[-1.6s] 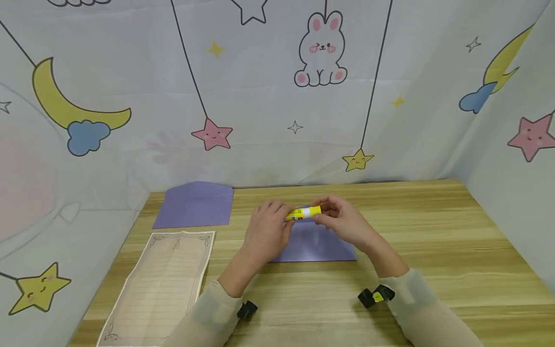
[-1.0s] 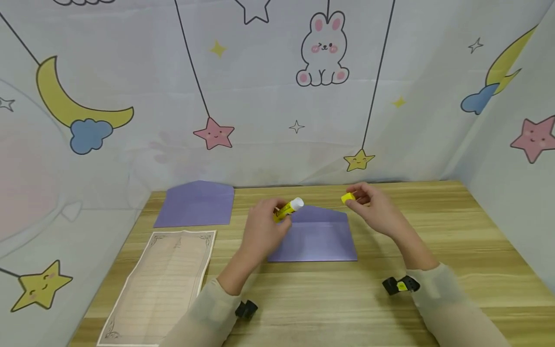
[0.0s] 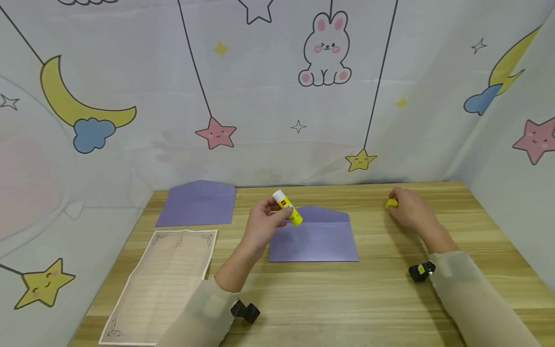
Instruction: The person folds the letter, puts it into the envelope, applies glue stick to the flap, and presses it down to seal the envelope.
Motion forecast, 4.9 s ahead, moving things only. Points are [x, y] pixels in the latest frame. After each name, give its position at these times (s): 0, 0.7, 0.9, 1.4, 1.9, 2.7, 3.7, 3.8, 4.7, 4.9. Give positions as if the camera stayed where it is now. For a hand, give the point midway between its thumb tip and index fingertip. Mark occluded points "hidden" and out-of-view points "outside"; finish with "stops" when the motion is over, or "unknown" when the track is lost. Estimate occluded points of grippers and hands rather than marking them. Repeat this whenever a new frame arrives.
right hand: [382, 202] [334, 199] [311, 208] [297, 216] stops

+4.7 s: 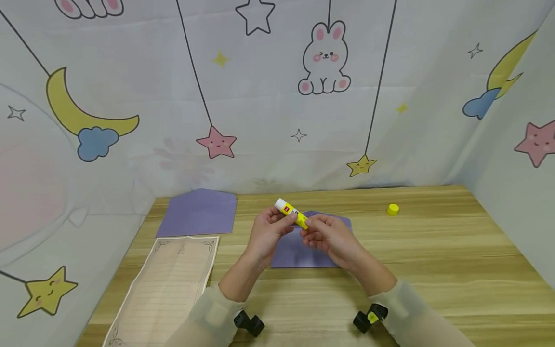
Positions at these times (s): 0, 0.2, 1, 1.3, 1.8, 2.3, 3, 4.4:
yellow glue stick: [292, 214] [291, 212] [292, 213] [295, 212] [313, 200] [339, 209] [342, 219] [300, 230]
left hand: [289, 211] [288, 210] [289, 211] [290, 211] [281, 205] [279, 216] [287, 239] unknown
right hand: [299, 221] [298, 222] [298, 220] [299, 216] [317, 203] [338, 204] [337, 214] [291, 223]

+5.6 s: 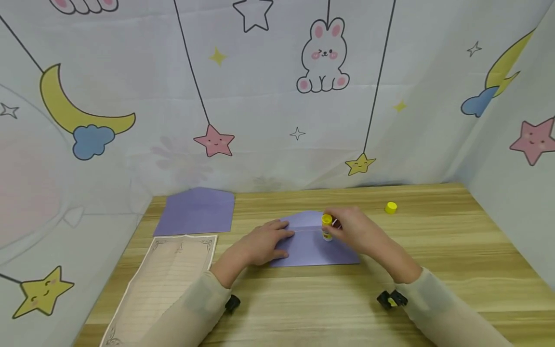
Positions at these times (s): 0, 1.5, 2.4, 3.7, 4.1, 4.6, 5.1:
yellow glue stick: [327, 227] [323, 228] [333, 203] [304, 198] stops
right hand: [318, 227] [314, 227] [334, 199] [309, 204] stops

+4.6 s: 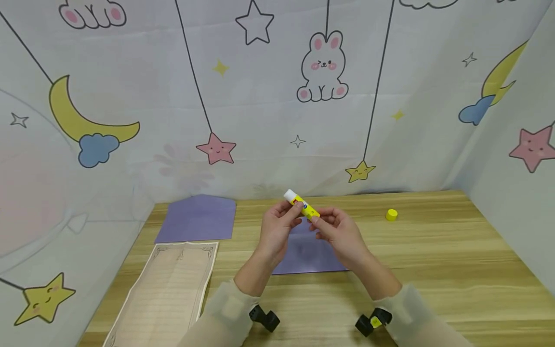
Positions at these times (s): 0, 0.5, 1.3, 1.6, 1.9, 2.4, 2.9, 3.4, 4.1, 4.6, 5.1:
yellow glue stick: [302, 204] [301, 206] [301, 206] [302, 206] [302, 206] [302, 206] [300, 206] [302, 206] [295, 206] [284, 208] [284, 214]
left hand: [298, 201] [298, 201] [297, 201] [298, 202] [298, 202] [298, 202] [297, 202] [297, 202] [292, 200] [284, 204] [285, 212]
right hand: [307, 215] [307, 212] [308, 212] [306, 216] [306, 216] [307, 215] [307, 212] [306, 215] [320, 211] [363, 199] [379, 208]

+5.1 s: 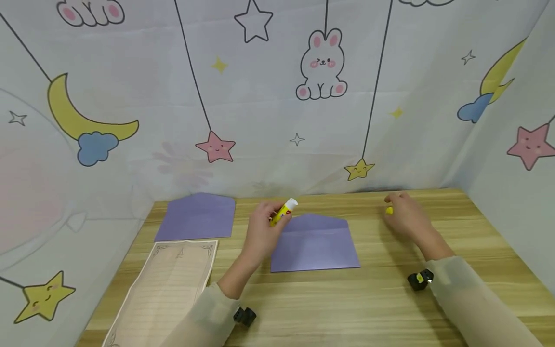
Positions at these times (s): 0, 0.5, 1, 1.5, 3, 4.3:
yellow glue stick: [284, 212] [288, 217] [290, 219] [293, 219] [298, 222] [300, 224]
yellow glue stick cap: [390, 210] [389, 211] [371, 207] [334, 209] [314, 218] [313, 221]
left hand: [285, 210] [287, 217] [289, 217] [292, 217] [296, 222] [298, 225]
right hand: [378, 206] [380, 211] [363, 205] [329, 208] [309, 219] [308, 221]

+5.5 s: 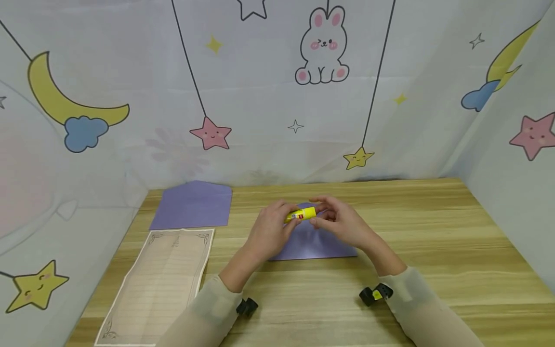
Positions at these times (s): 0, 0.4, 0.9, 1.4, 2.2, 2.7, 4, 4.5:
yellow glue stick: [297, 215] [299, 217] [295, 215] [293, 215] [305, 218] [327, 209] [399, 207] [398, 208]
yellow glue stick cap: [310, 212] [310, 214] [306, 206] [286, 198] [291, 207] [313, 198] [387, 201] [387, 203]
left hand: [295, 216] [296, 218] [296, 214] [288, 208] [297, 215] [290, 209] [271, 217] unknown
right hand: [304, 211] [304, 215] [305, 206] [297, 214] [297, 217] [318, 208] [390, 207] [391, 207]

